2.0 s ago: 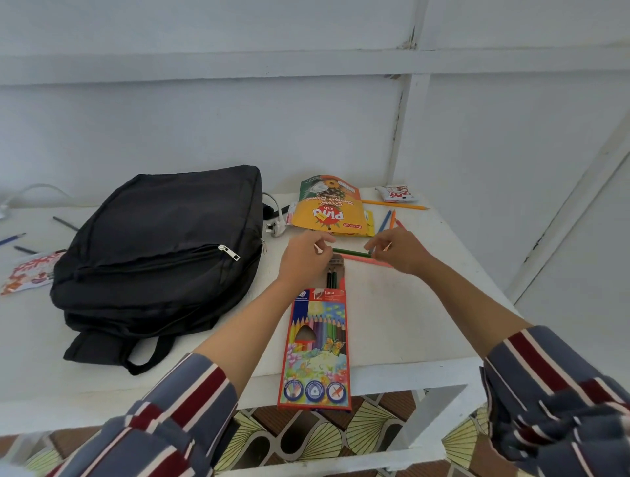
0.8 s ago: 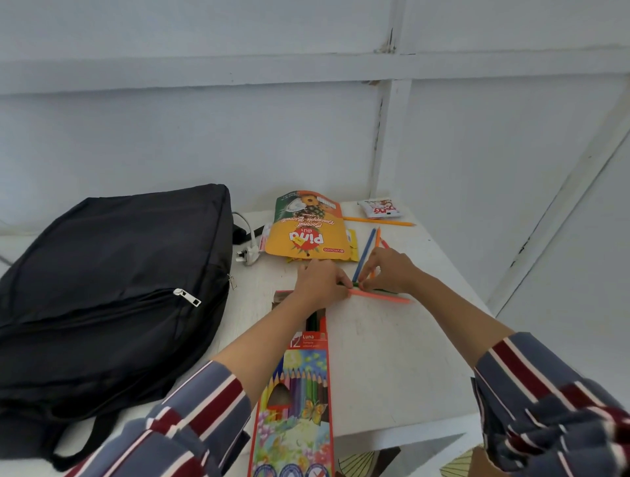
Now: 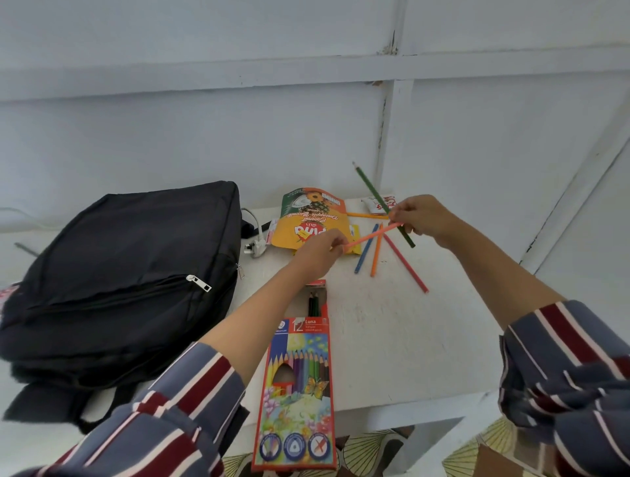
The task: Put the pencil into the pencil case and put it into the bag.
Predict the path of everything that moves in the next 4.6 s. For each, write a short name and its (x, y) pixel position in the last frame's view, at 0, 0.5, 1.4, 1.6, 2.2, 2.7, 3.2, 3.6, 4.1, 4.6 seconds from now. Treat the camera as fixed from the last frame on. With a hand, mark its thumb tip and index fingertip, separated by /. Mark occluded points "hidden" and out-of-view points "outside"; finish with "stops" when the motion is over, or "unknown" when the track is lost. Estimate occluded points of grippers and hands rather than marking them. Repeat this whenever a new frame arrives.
green pencil: (384, 205) (352, 259) (290, 280) (294, 285) (302, 292) (307, 298) (309, 298) (310, 303) hidden hidden
salmon pink pencil: (371, 236) (298, 246) (267, 269) (268, 273) (271, 274) (275, 274) (274, 273) (278, 273) (280, 274) (290, 281)
left hand: (343, 245)/(347, 246) (296, 248)/(303, 248) (285, 273)/(285, 279) (286, 275)/(286, 280) (287, 275)/(287, 282) (288, 274)/(287, 280) (286, 273)/(286, 280) (286, 272)/(288, 277) (288, 274)/(292, 281) (300, 287)/(299, 297)
right hand: (393, 217)/(391, 221) (352, 251)/(348, 246) (301, 286)/(308, 281) (298, 295)/(309, 258) (303, 299)/(304, 270) (303, 303)/(300, 276) (306, 308)/(306, 276) (308, 310)/(306, 286) (309, 301)/(308, 274) (312, 294)/(313, 274)

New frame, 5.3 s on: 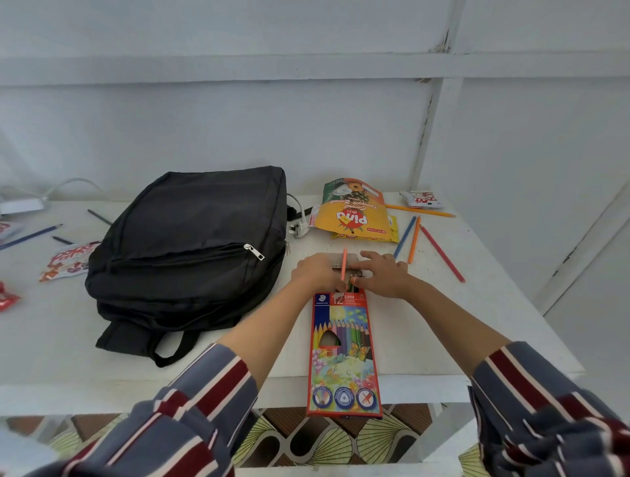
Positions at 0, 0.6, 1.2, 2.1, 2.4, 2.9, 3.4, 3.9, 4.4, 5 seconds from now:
salmon pink pencil: (344, 267) (346, 271) (345, 275) (349, 283) (349, 283) hidden hidden hidden hidden hidden
blue pencil: (405, 237) (405, 237) (405, 237) (405, 237) (405, 237) (405, 237) (406, 230) (412, 222) (392, 194) (318, 229)
orange pencil: (414, 240) (414, 240) (414, 240) (414, 240) (414, 240) (414, 240) (414, 240) (415, 239) (410, 222) (339, 241)
left hand: (347, 288)/(331, 279) (346, 277)/(339, 264) (329, 285)/(324, 263) (328, 251)/(333, 242) (356, 240)/(363, 237) (408, 233)/(407, 231) (403, 229)/(395, 232) (406, 222)/(394, 228) (378, 213)/(385, 198) (314, 236)/(325, 224)
right hand: (350, 277)/(348, 260) (343, 275)/(347, 248) (340, 285)/(342, 255) (353, 264)/(350, 255) (401, 251)/(399, 247) (425, 234)/(431, 236) (409, 233)/(422, 238) (413, 231)/(428, 239) (408, 225)/(410, 225) (338, 249)/(334, 227)

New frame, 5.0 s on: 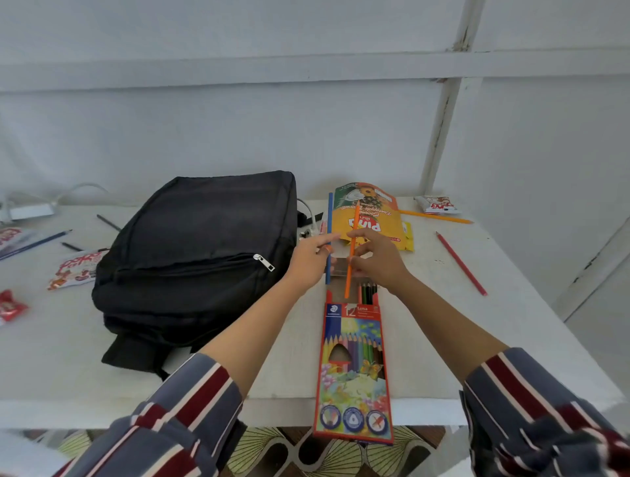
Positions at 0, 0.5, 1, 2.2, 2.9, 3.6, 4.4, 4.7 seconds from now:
blue pencil: (329, 238) (339, 261) (337, 261) (348, 269) (354, 284) (353, 289) (352, 294) (352, 294)
orange pencil: (351, 251) (359, 267) (356, 282) (358, 289) (359, 293) (359, 293) (359, 293) hidden
left hand: (325, 246)/(337, 233) (336, 265)/(349, 255) (334, 267)/(345, 256) (354, 283)/(354, 269) (350, 282)/(347, 285) (347, 283)/(356, 275) (349, 275)/(354, 274) (345, 277)/(351, 278)
right hand: (351, 260)/(347, 236) (349, 290)/(355, 258) (348, 287)/(349, 260) (365, 283)/(361, 268) (359, 286)/(357, 272) (357, 291)/(355, 277) (365, 283)/(358, 271) (356, 291)/(351, 279)

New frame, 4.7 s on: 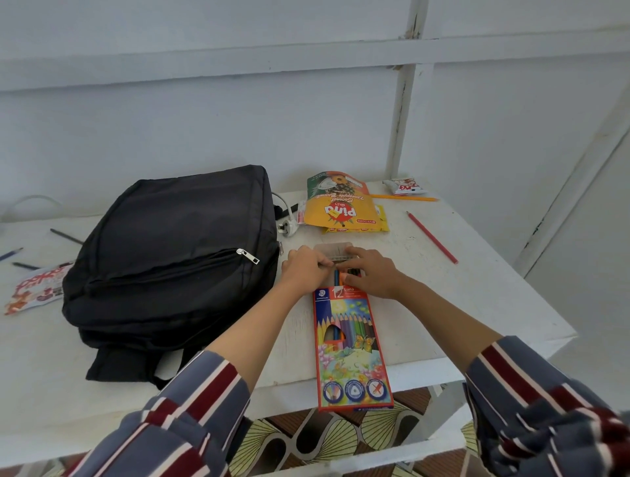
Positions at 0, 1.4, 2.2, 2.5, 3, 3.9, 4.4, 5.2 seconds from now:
yellow pencil: (404, 198) (404, 198) (404, 200) (404, 199) (411, 215) (418, 167) (326, 151) (313, 221)
red pencil: (431, 237) (431, 237) (431, 237) (433, 237) (435, 240) (444, 218) (376, 213) (331, 245)
left hand: (329, 262)/(334, 263) (388, 197)/(386, 192) (380, 196)/(379, 192) (380, 198)/(381, 200) (390, 204)/(386, 204) (394, 185)/(394, 185) (325, 187)/(320, 149) (314, 239)/(316, 212)
right hand: (341, 274)/(334, 263) (416, 220)/(421, 215) (411, 213)/(416, 218) (413, 215)/(418, 221) (414, 225)/(428, 223) (429, 209)/(429, 210) (370, 202)/(372, 188) (329, 239)/(326, 229)

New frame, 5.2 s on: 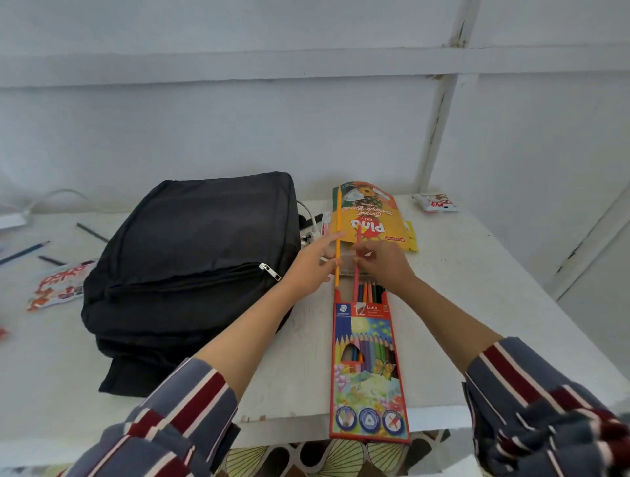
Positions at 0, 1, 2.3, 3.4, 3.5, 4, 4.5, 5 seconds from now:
yellow pencil: (339, 237) (344, 249) (353, 263) (352, 262) (353, 263) (348, 291) (348, 294) (353, 292)
red pencil: (357, 264) (358, 289) stops
left hand: (339, 257)/(344, 228) (344, 268)/(348, 240) (353, 278)/(359, 271) (365, 273)/(363, 265) (361, 273)/(358, 262) (350, 282)/(348, 279) (351, 286)/(342, 284) (350, 294)/(353, 270)
right hand: (355, 256)/(352, 245) (351, 286)/(349, 268) (363, 267)/(355, 265) (362, 269)/(354, 269) (362, 269)/(353, 268) (365, 273)/(358, 266) stops

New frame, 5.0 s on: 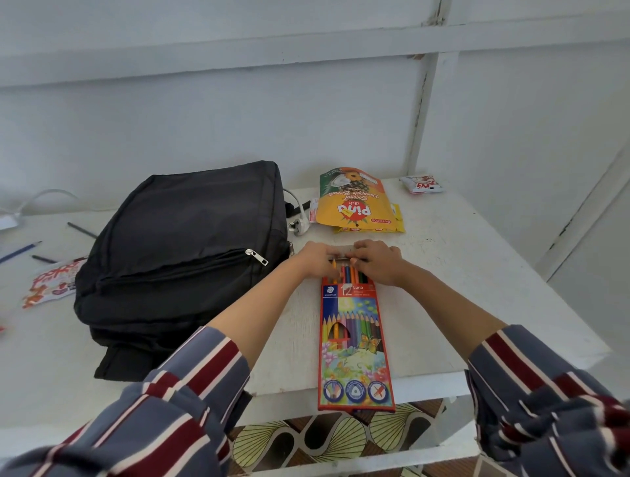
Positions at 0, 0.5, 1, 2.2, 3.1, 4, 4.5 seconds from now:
navy blue pencil: (18, 252) (18, 252) (18, 252) (18, 252) (18, 252) (12, 233) (6, 179)
dark purple pencil: (46, 260) (46, 260) (46, 260) (46, 260) (46, 260) (17, 241) outside
left hand: (338, 275)/(340, 253) (333, 277)/(334, 261) (329, 233)/(329, 225) outside outside outside/(2, 233) outside
right hand: (351, 257)/(346, 251) (350, 257)/(343, 249) (356, 241)/(348, 235) (42, 272)/(35, 258) (32, 254)/(46, 241) (17, 235)/(34, 234) outside/(1, 185)

